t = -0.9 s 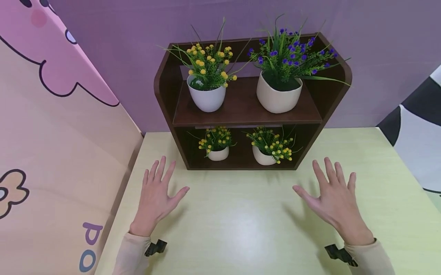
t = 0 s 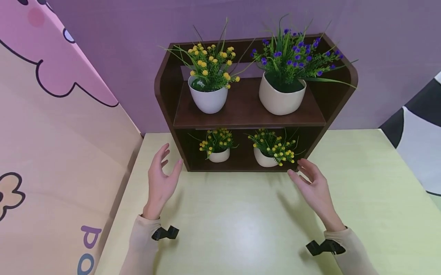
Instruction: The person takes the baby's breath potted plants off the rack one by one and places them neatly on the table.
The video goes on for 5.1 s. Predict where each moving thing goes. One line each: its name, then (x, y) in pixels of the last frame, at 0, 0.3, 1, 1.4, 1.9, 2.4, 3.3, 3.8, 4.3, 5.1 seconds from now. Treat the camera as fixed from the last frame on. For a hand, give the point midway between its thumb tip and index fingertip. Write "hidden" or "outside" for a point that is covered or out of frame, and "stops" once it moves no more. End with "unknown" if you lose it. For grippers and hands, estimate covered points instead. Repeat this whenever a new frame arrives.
yellow flowers in plain cream pot: (269, 150) (269, 150) (269, 150) (269, 150) (269, 151) (270, 151) (271, 152) (276, 157) (285, 165) (302, 176)
left hand: (185, 152) (184, 148) (189, 140) (192, 136) (193, 139) (194, 141) stops
right hand: (301, 164) (298, 163) (289, 160) (285, 159) (280, 156) (275, 154) (276, 160) (282, 166) (289, 170) (308, 181)

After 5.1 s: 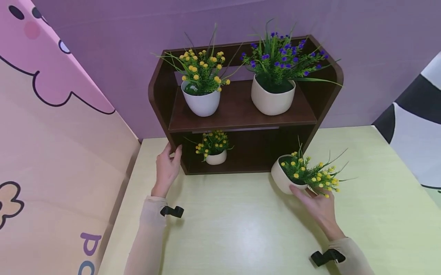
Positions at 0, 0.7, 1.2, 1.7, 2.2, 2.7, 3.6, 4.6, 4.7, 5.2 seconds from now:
yellow flowers in plain cream pot: (298, 174) (323, 178) (344, 177) (361, 177) (375, 178) stops
right hand: (304, 179) (327, 184) (348, 181) (363, 183) (375, 183) (377, 181) (397, 166) (340, 158) (332, 158) (305, 161)

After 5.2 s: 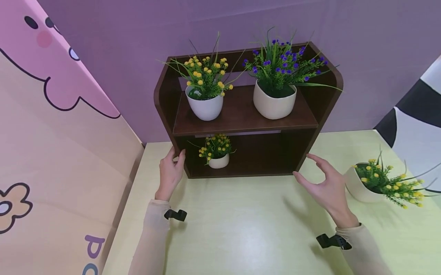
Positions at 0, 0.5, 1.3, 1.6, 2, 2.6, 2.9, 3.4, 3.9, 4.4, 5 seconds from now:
right hand: (306, 164) (286, 168) (263, 169) (256, 168) (247, 166) (238, 163) (236, 161) (231, 159) (228, 154) stops

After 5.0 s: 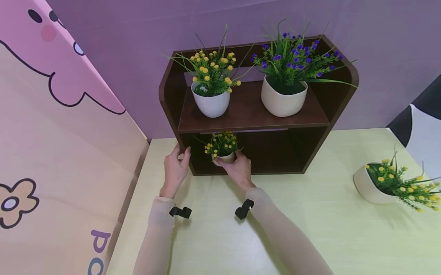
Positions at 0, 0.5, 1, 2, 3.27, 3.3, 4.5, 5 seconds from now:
yellow flowers in lettered cream pot: (223, 149) (226, 151) (227, 154) (231, 159) (243, 168) (242, 168) (262, 176) (270, 180)
right hand: (231, 155) (233, 157) (235, 162) (238, 168) (249, 175) (249, 175) (268, 181) (277, 185)

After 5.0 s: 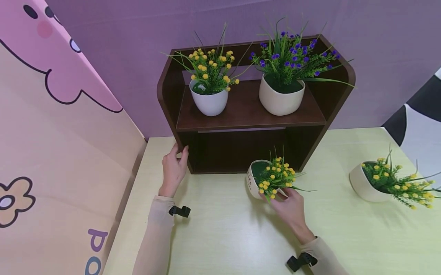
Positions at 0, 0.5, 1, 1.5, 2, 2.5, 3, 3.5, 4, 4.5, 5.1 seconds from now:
yellow flowers in lettered cream pot: (268, 179) (276, 181) (286, 184) (297, 185) (310, 185) (318, 184) (325, 183) stops
right hand: (274, 183) (281, 185) (291, 189) (301, 190) (313, 190) (321, 189) (329, 190) (329, 188) (329, 187) (331, 185) (343, 174)

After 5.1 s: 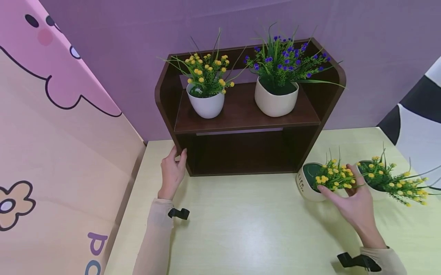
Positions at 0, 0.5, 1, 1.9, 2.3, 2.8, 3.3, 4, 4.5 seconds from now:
right hand: (339, 173) (341, 165) (346, 158) (342, 142) (333, 136) (318, 126) (305, 114) (291, 97) (287, 94)

